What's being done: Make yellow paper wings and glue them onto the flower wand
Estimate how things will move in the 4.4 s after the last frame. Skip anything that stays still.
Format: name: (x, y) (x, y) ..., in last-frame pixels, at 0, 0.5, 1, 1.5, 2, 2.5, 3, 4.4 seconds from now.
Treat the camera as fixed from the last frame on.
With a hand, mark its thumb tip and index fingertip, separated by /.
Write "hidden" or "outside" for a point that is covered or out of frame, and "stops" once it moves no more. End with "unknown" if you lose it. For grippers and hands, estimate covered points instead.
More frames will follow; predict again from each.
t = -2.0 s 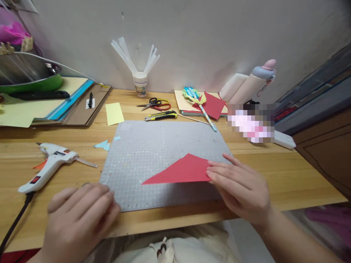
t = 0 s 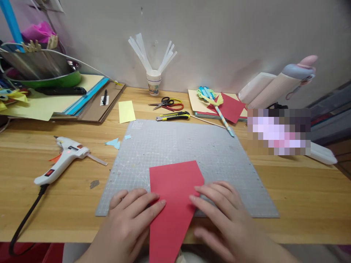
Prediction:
red paper sheet: (173, 201) (174, 209) (177, 189) (167, 179) (164, 179) stops
left hand: (148, 214)/(166, 204) (147, 213)/(156, 203) (150, 200)/(153, 201) (155, 195)/(149, 202) (150, 210)/(158, 196) (148, 213)/(158, 198) (149, 213)/(158, 198) (155, 216)/(159, 200)

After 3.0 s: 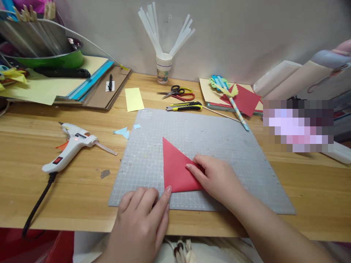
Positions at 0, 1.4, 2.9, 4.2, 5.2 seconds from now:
red paper sheet: (177, 171) (177, 171) (187, 172) (188, 177) (234, 210)
left hand: (164, 205)/(174, 190) (171, 208)/(174, 192) (173, 206)/(177, 193) (193, 208)/(205, 203) (194, 193)/(189, 205)
right hand: (190, 165)/(199, 173) (192, 164)/(195, 165) (244, 214)/(228, 191) (214, 198)/(212, 201) outside/(270, 194)

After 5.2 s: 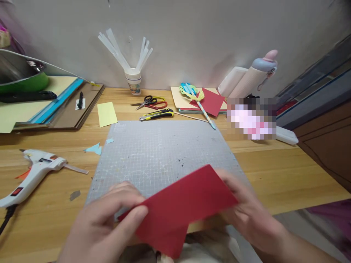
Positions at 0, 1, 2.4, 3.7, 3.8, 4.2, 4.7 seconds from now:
red paper sheet: (175, 208) (170, 188) (173, 176) (154, 167) (155, 166) (165, 178) (169, 184)
left hand: (149, 200)/(149, 211) (151, 176)/(150, 183) (136, 169)/(135, 176) (138, 155)/(147, 153) (141, 157)/(148, 154) (157, 172)/(155, 173) (127, 198)/(147, 186)
right hand: (247, 219)/(201, 188) (177, 152)/(180, 157) (186, 140)/(188, 146) (173, 161)/(169, 151) (173, 157)/(171, 150) (174, 152)/(171, 148) (212, 173)/(196, 171)

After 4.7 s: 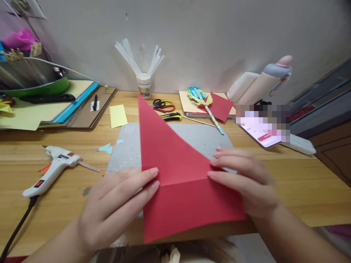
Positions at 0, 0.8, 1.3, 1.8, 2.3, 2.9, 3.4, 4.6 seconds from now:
red paper sheet: (178, 186) (166, 170) (167, 167) (167, 168) (166, 164) (170, 167) (166, 171) (166, 169)
left hand: (137, 197)/(157, 187) (155, 181)/(147, 186) (156, 189)/(173, 179) (156, 187)/(173, 179) (192, 197)/(196, 183) (168, 198)/(176, 189) (135, 204)/(149, 196) (157, 198)/(170, 187)
right hand: (221, 179)/(206, 175) (190, 174)/(197, 177) (184, 187)/(181, 171) (203, 194)/(191, 181) (209, 190)/(198, 180) (209, 190)/(198, 180) (208, 190)/(198, 180) (199, 192)/(191, 186)

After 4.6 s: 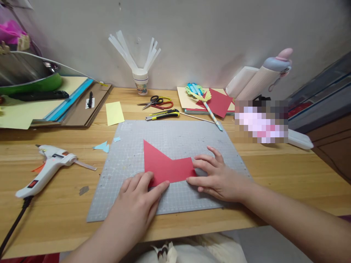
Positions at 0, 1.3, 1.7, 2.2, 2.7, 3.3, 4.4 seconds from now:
red paper sheet: (165, 166) (170, 165) (169, 180) (168, 171) stops
left hand: (155, 196)/(169, 184) (111, 177)/(102, 138) (157, 182)/(166, 172) (161, 162)/(165, 155) (159, 161)/(165, 149) stops
right hand: (197, 188)/(190, 183) (184, 161)/(175, 155) (184, 163)/(182, 153) (179, 144)/(178, 143) (182, 145)/(180, 146) (177, 145)/(179, 144) (183, 155)/(185, 154)

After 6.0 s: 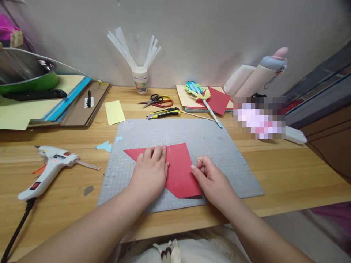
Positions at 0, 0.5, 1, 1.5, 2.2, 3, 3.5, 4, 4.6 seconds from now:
red paper sheet: (172, 169) (165, 169) (159, 165) (160, 163) (168, 167) (168, 156) (165, 162) (165, 156) (163, 132)
red paper strip: hidden (194, 171) (233, 129) (225, 112) (135, 115) (119, 114) stops
left hand: (168, 162)/(166, 147) (168, 162)/(167, 147) (148, 165)/(139, 150) (146, 155)/(140, 157) (152, 159)/(150, 161) (151, 148)/(148, 149) (150, 150)/(148, 154) (147, 143)/(147, 144) (141, 141)/(141, 145)
right hand: (194, 169)/(197, 172) (204, 179)/(207, 183) (249, 143)/(242, 136) (236, 127)/(235, 117) (154, 123)/(144, 116) (195, 130)/(178, 147) (182, 155)/(177, 154) (182, 151)/(174, 145) (188, 139)/(185, 136)

